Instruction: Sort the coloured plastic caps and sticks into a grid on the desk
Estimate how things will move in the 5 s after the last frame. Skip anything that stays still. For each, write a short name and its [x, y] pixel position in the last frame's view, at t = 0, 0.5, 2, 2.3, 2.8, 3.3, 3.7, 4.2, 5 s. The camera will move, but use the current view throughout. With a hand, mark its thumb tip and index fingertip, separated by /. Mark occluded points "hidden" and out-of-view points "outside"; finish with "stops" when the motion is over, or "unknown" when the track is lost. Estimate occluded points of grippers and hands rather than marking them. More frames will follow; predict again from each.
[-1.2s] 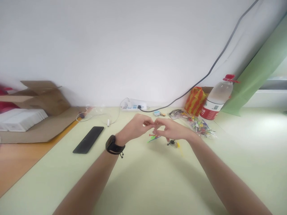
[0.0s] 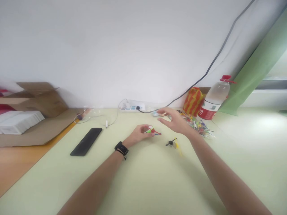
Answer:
black cap with stick: [171, 143] [171, 143] [161, 113] [161, 113] [161, 121] [159, 127] [158, 131] [158, 134] [158, 135]
left hand: [155, 135]/[155, 132] [154, 135]/[151, 126] [156, 137]/[155, 126] stops
right hand: [161, 118]/[159, 115] [180, 140]/[172, 139] [168, 111]/[162, 111] [167, 112]/[163, 112] [166, 117]/[168, 123] [161, 122]/[161, 126] [159, 120]/[161, 126] [157, 126]/[156, 124] [158, 128]/[158, 125]

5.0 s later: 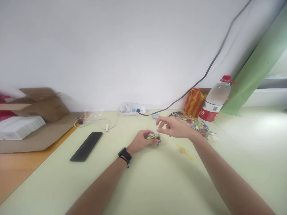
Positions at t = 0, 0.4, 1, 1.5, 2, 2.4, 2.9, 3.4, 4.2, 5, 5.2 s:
small clear bag of coloured caps and sticks: [152, 136] [149, 131] [152, 135] [152, 135] [153, 136] [154, 137] [154, 137] [153, 137] [154, 138] [155, 138] [156, 139]
black cap with stick: [159, 138] [154, 130] [157, 135] [158, 136] hidden hidden hidden hidden hidden hidden hidden
yellow cap with stick: [183, 150] [183, 150] [165, 119] [156, 122] [157, 129] [158, 129] [158, 131] [157, 131] [158, 137] [160, 140] [161, 141]
left hand: [159, 141]/[158, 137] [155, 133]/[152, 133] [158, 138]/[156, 134] [159, 140]/[156, 134] [159, 140]/[156, 134] [160, 141]/[158, 134] [156, 134]/[156, 129] [152, 127]/[154, 130] [154, 135]/[154, 136] [154, 135]/[155, 138] [155, 136]/[155, 139]
right hand: [159, 131]/[158, 128] [168, 129]/[173, 128] [167, 123]/[168, 120] [160, 123]/[157, 125] [163, 126]/[159, 131] [161, 125]/[157, 130] [159, 126]/[159, 132] [158, 133]/[156, 133] [160, 130]/[159, 132] [163, 134]/[160, 135] [163, 136]/[162, 140]

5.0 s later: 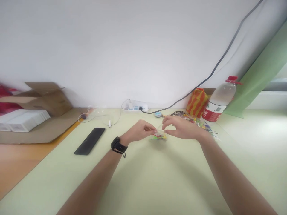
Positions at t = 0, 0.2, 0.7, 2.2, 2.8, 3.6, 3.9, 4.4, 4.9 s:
small clear bag of coloured caps and sticks: [158, 136] [159, 136] [158, 136] [159, 137] [159, 138] [156, 138] [158, 132] [161, 138] [160, 146]
black cap with stick: hidden hidden hidden hidden hidden hidden hidden [164, 137] [165, 147]
yellow cap with stick: [164, 137] [165, 138] [164, 125] [158, 134] [159, 136] [157, 136] hidden hidden hidden
left hand: [158, 132]/[158, 135] [159, 133]/[158, 136] [158, 132]/[157, 134] [159, 129]/[157, 130] [159, 130]/[159, 132] [157, 128]/[156, 131] [154, 125]/[154, 123] [162, 135]/[163, 133] [163, 139]/[162, 141]
right hand: [167, 131]/[163, 133] [167, 134]/[165, 137] [168, 119]/[168, 124] [164, 123]/[166, 129] [161, 132]/[161, 134] [162, 138]/[160, 137] [164, 131]/[164, 133] [163, 126]/[160, 122] [166, 132]/[165, 133]

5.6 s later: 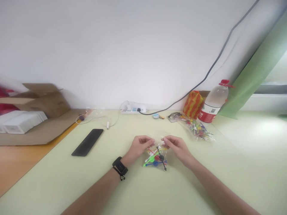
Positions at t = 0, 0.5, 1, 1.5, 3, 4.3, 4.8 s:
small clear bag of coloured caps and sticks: [156, 157] [158, 159] [158, 157] [159, 160] [156, 155] [157, 158] [158, 165]
black cap with stick: [161, 158] [164, 160] [163, 158] [166, 159] [162, 155] [164, 158] [164, 164]
left hand: [156, 141]/[155, 144] [151, 139]/[153, 137] [149, 136]/[150, 141] [155, 142]/[154, 139] [153, 141]/[153, 138] [158, 144]/[158, 143] [160, 149]/[159, 153]
right hand: [164, 139]/[162, 143] [166, 141]/[163, 138] [167, 139]/[167, 143] [165, 139]/[162, 141] [164, 141]/[162, 139] [161, 145]/[161, 149] [161, 149]/[164, 154]

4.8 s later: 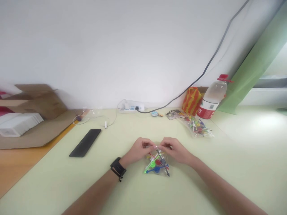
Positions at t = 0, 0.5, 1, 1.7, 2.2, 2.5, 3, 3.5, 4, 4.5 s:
small clear bag of coloured caps and sticks: [157, 163] [158, 167] [158, 168] [159, 169] [158, 159] [162, 149] [175, 128] [178, 123] stops
black cap with stick: [163, 162] [164, 165] [165, 167] [165, 169] [164, 157] [166, 147] hidden hidden hidden hidden
left hand: [158, 148]/[158, 151] [156, 150]/[154, 153] [157, 150]/[154, 154] [158, 151]/[155, 154] [154, 145]/[152, 147] [149, 138]/[148, 141] [149, 138]/[148, 143] [150, 139]/[149, 142] [154, 149]/[155, 138] unknown
right hand: [159, 148]/[163, 152] [161, 151]/[174, 152] [163, 152]/[175, 153] [161, 152]/[174, 153] [164, 145]/[168, 149] [167, 135]/[169, 139] [175, 136]/[171, 138] [172, 139]/[170, 131] [159, 152]/[155, 138] [159, 157]/[156, 138]

